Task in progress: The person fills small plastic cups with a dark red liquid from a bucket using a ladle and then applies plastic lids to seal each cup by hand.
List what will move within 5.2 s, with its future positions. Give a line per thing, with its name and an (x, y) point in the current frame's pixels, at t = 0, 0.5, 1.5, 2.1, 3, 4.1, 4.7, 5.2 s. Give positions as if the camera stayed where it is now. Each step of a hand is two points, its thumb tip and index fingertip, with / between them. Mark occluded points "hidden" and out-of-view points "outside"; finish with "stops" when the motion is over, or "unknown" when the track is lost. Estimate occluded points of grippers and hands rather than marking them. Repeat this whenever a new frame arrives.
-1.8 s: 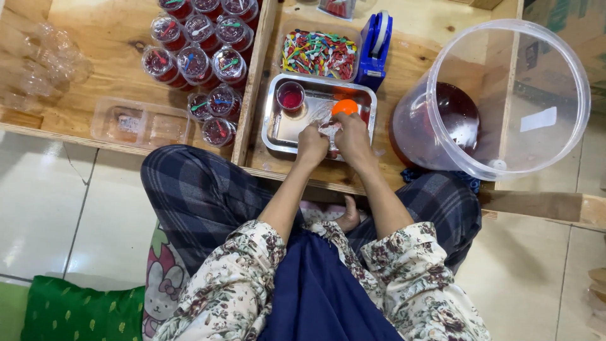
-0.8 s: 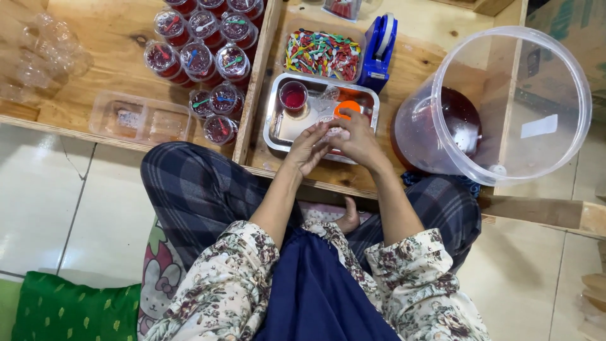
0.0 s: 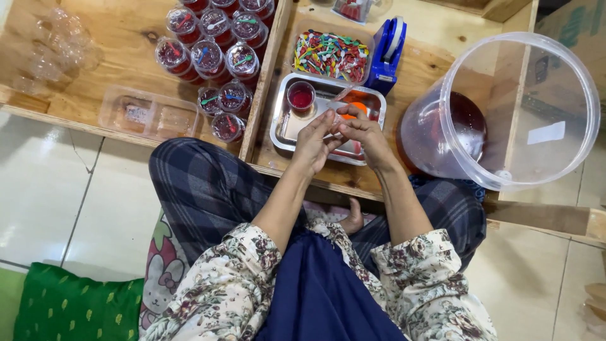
small clear plastic cup with hinged lid: (333, 121) (334, 120) (338, 129) (347, 128) (337, 127) (335, 130) stops
orange plastic ladle: (357, 113) (357, 113) (375, 115) (509, 94) (464, 144) (463, 134) (445, 131) (451, 99)
left hand: (330, 111)/(332, 110) (330, 109)/(328, 108) (322, 110)/(342, 114) (333, 108)/(355, 113) (324, 111)/(342, 113) (321, 114)/(338, 115) stops
right hand: (339, 127)/(335, 131) (336, 121)/(332, 127) (384, 152)/(387, 136) (517, 149)/(526, 126) (471, 129)/(473, 129) (496, 117)/(491, 124) (456, 132)/(452, 133) (477, 101)/(474, 102)

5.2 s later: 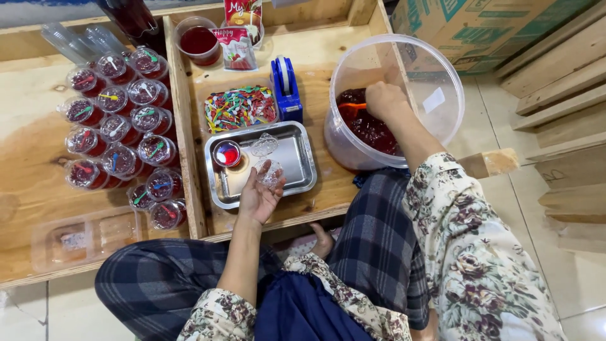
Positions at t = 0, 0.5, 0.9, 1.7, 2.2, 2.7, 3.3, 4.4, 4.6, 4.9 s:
small clear plastic cup with hinged lid: (270, 174) (276, 175) (272, 175) (276, 176) (280, 176) (280, 175) (297, 169) (302, 147) stops
orange plastic ladle: (356, 107) (375, 144) (353, 108) (376, 108) (361, 141) (362, 105) (373, 111) (334, 132) (323, 140) (350, 125)
left hand: (252, 168)/(267, 162) (258, 168)/(273, 163) (255, 168)/(270, 163) (259, 168)/(274, 164) (260, 168)/(272, 162) (260, 166)/(275, 163) (280, 160)/(290, 155) (288, 141)/(297, 127) (283, 138)/(290, 128) (283, 141)/(289, 131)
right hand: (375, 101)/(374, 102) (371, 134)/(372, 136) (374, 99)/(372, 104) (391, 103)/(389, 109) (372, 147)/(372, 144) (382, 103)/(382, 103) (404, 124)/(406, 112) (387, 152)/(374, 132) (376, 163)/(358, 149) (402, 156)/(392, 139)

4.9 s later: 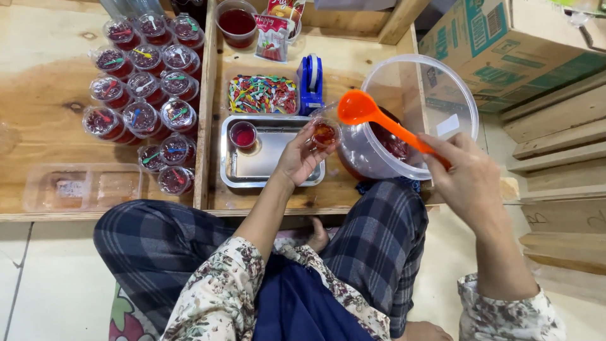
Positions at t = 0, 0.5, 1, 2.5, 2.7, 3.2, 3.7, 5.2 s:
small clear plastic cup with hinged lid: (324, 134) (323, 139) (322, 139) (306, 132) (305, 132) (304, 131) (298, 142) (286, 161)
orange plastic ladle: (383, 120) (385, 133) (389, 128) (345, 122) (345, 122) (366, 125) (410, 124) (313, 147)
left hand: (311, 125)/(316, 118) (309, 130)/(315, 123) (309, 131)/(314, 124) (292, 128)/(300, 116) (291, 129)/(298, 116) (290, 129)/(298, 117) (284, 135)/(288, 127) (273, 152)/(277, 147)
right hand: (426, 157)/(420, 140) (406, 141)/(405, 136) (421, 148)/(420, 136) (390, 152)/(386, 129) (387, 152)/(385, 130) (410, 155)/(412, 140) (433, 169)/(432, 148) (328, 173)/(327, 164)

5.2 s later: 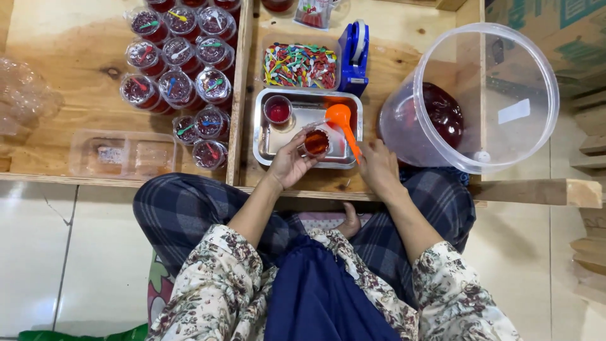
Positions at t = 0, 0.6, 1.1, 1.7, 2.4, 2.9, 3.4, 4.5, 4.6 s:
small clear plastic cup with hinged lid: (315, 143) (315, 150) (316, 151) (328, 150) (330, 152) (331, 154) (330, 153) (326, 149) (324, 145)
left hand: (302, 133)/(307, 127) (297, 134)/(312, 137) (314, 153)/(309, 135) (330, 153)/(325, 136) (331, 152)/(327, 138) (327, 149)/(326, 138) (325, 146)/(322, 135) (326, 147)/(317, 132) (322, 144)/(315, 129)
right hand: (359, 159)/(360, 148) (345, 151)/(322, 141) (339, 155)/(321, 145) (332, 148)/(335, 138) (332, 149)/(336, 140) (331, 151)/(334, 142) (330, 150)/(334, 139) stops

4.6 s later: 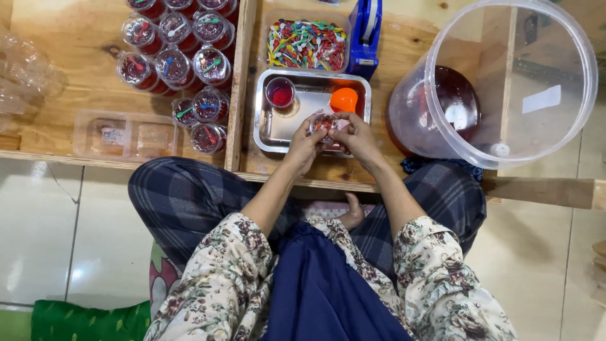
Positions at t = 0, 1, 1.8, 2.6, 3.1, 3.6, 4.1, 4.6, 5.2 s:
small clear plastic cup with hinged lid: (327, 128) (273, 75) (278, 78) (265, 90) (227, 96) (142, 126) (157, 130) (173, 129) (173, 127)
tiny yellow plastic spoon: hidden hidden hidden hidden (212, 98) (118, 131) (149, 130) (166, 128) hidden
left hand: (325, 127)/(318, 110) (273, 74)/(266, 68) (278, 79)/(270, 71) (279, 89)/(271, 79) (242, 94)/(235, 82) (158, 119)/(156, 108) (156, 129)/(154, 120) (175, 122)/(171, 115) (173, 125)/(167, 115)
right hand: (331, 133)/(336, 118) (307, 73)/(293, 64) (316, 69)/(309, 64) (271, 85)/(263, 74) (241, 92)/(226, 83) (176, 122)/(144, 121) (166, 131)/(159, 128) (180, 126)/(182, 121) (185, 120)/(184, 116)

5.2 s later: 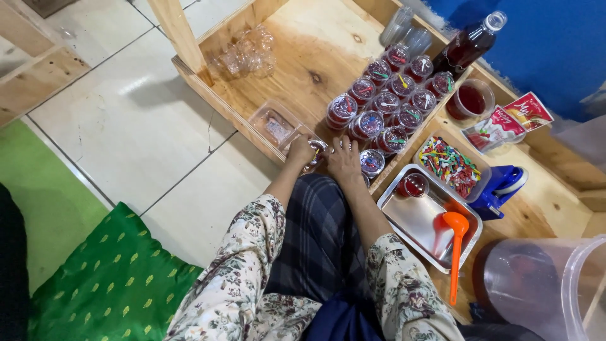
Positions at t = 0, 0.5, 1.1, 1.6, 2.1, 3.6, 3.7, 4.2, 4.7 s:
bunch of empty clear plastic cups: (244, 54) (244, 54) (244, 54) (244, 54) (247, 55) (248, 67) (249, 68) (279, 68) (396, 167)
left hand: (312, 149)/(312, 138) (282, 129)/(288, 120) (243, 88)/(244, 64) (246, 90)/(237, 48) (242, 82)/(240, 54) (250, 81)/(238, 68) (251, 82)/(236, 68) (285, 88)/(273, 70) (389, 188)/(391, 166)
right hand: (332, 155)/(329, 150) (310, 155)/(307, 145) (289, 103)/(286, 90) (260, 56)/(274, 33) (243, 61)/(249, 37) (259, 68)/(261, 59) (261, 69)/(261, 60) (300, 84)/(301, 75) (412, 186)/(416, 178)

